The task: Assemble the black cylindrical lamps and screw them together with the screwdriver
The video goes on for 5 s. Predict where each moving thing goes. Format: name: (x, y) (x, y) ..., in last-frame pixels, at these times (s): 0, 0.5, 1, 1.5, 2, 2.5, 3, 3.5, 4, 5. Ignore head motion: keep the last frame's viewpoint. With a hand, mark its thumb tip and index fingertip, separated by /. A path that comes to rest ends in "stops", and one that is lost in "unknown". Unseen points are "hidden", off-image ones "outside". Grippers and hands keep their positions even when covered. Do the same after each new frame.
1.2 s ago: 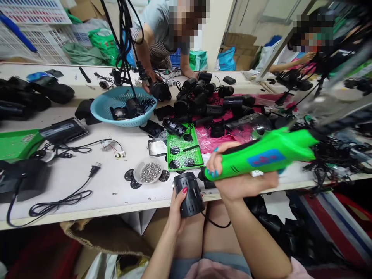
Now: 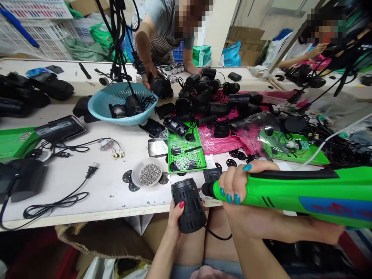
green electric screwdriver: (291, 194) (261, 190) (243, 167) (239, 167) (289, 185) (287, 181) (245, 154) (240, 155) (287, 192) (318, 169)
black cylindrical lamp with cord: (188, 205) (193, 204) (193, 199) (193, 199) (192, 201) (192, 202) (193, 197) (194, 197) (193, 201) (191, 198)
left hand: (182, 201)/(191, 196) (191, 195)/(187, 183) (191, 191)/(187, 180) (191, 192)/(188, 180) (190, 194)/(190, 184) (189, 195)/(189, 185) (191, 189)/(188, 181) (193, 189)/(188, 180) (190, 194)/(189, 183) (189, 190)/(190, 180)
right hand: (269, 170)/(241, 174) (256, 187)/(210, 182) (267, 180)/(211, 161) (264, 177)/(212, 162) (317, 211)/(238, 162) (310, 212)/(241, 164) (278, 160)/(213, 148) (267, 158)/(216, 152) (348, 228)/(241, 171) (313, 130)/(327, 139)

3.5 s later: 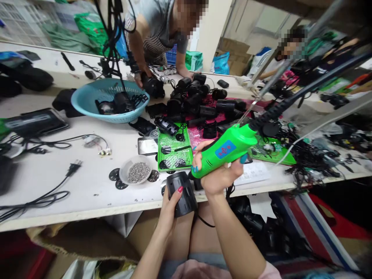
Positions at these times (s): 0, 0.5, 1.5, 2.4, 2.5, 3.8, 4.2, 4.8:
green electric screwdriver: (223, 151) (255, 179) (281, 164) (175, 143) (170, 136) hidden (196, 227) (216, 259)
black cylindrical lamp with cord: (182, 194) (181, 198) (179, 195) (178, 197) (168, 197) (160, 210) (172, 214) (165, 208)
left hand: (181, 186)/(177, 178) (179, 191)/(178, 181) (178, 187)/(178, 178) (188, 194)/(173, 179) (178, 199)/(154, 179) (159, 204)/(151, 181) (173, 209)/(161, 185) (164, 201)/(162, 184)
right hand: (243, 153)/(203, 149) (292, 201)/(222, 164) (279, 133)/(285, 139) (197, 143)/(160, 135) (191, 134)/(157, 131) unknown

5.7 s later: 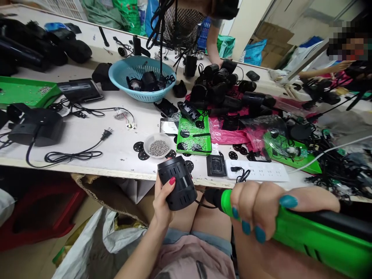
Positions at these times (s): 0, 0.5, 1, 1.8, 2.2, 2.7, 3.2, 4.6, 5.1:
green electric screwdriver: (294, 226) (269, 241) (288, 203) (275, 172) (245, 143) (222, 119) (213, 132) hidden (249, 206)
black cylindrical lamp with cord: (177, 184) (177, 190) (170, 187) (176, 186) (172, 184) (173, 175) (176, 169) (182, 192) (186, 188)
left hand: (172, 178)/(168, 161) (177, 189)/(166, 164) (159, 185)/(166, 173) (171, 183)/(167, 169) (171, 180)/(161, 163) (167, 169)/(157, 166) (172, 140)/(172, 138) (183, 188)/(176, 168) (191, 184)/(178, 166)
right hand: (321, 229)/(307, 211) (250, 235)/(226, 231) (319, 203)/(277, 199) (297, 187)/(245, 159) (264, 151)/(224, 136) (245, 122)/(201, 115) (235, 134)/(199, 126) unknown

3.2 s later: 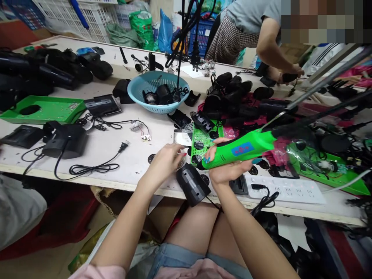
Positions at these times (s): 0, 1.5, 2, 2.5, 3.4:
green electric screwdriver: (238, 150) hidden (317, 273) outside hidden
black cylindrical lamp with cord: (193, 184) (202, 212) (206, 208) (212, 211) (216, 233)
left hand: (189, 153)/(188, 150) (203, 209)/(193, 183) (211, 204)/(195, 181) (218, 211)/(199, 177) (218, 216)/(207, 194)

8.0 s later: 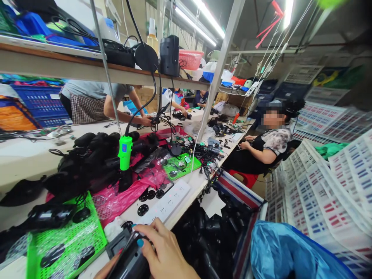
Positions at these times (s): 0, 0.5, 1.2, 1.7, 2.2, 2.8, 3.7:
black cylindrical lamp with cord: (131, 260) (134, 259) (141, 276) outside outside outside (119, 277)
right hand: (140, 245)/(132, 229) (144, 241)/(136, 225) (137, 246)/(133, 253) (136, 245)/(135, 248) (135, 248)/(134, 246) (135, 249)/(140, 248) outside

